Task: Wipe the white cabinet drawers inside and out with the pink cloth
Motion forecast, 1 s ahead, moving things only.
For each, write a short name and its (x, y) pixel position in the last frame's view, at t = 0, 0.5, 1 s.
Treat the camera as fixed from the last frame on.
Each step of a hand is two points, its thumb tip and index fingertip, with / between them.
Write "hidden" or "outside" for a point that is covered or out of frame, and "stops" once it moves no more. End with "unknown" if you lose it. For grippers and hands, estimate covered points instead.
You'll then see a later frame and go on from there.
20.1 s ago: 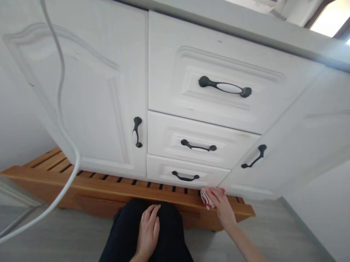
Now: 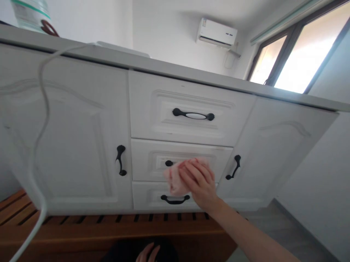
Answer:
pink cloth with red trim: (183, 176) (183, 174) (201, 182)
right hand: (189, 179)/(179, 171) (184, 176)/(178, 176) (205, 186)/(200, 183)

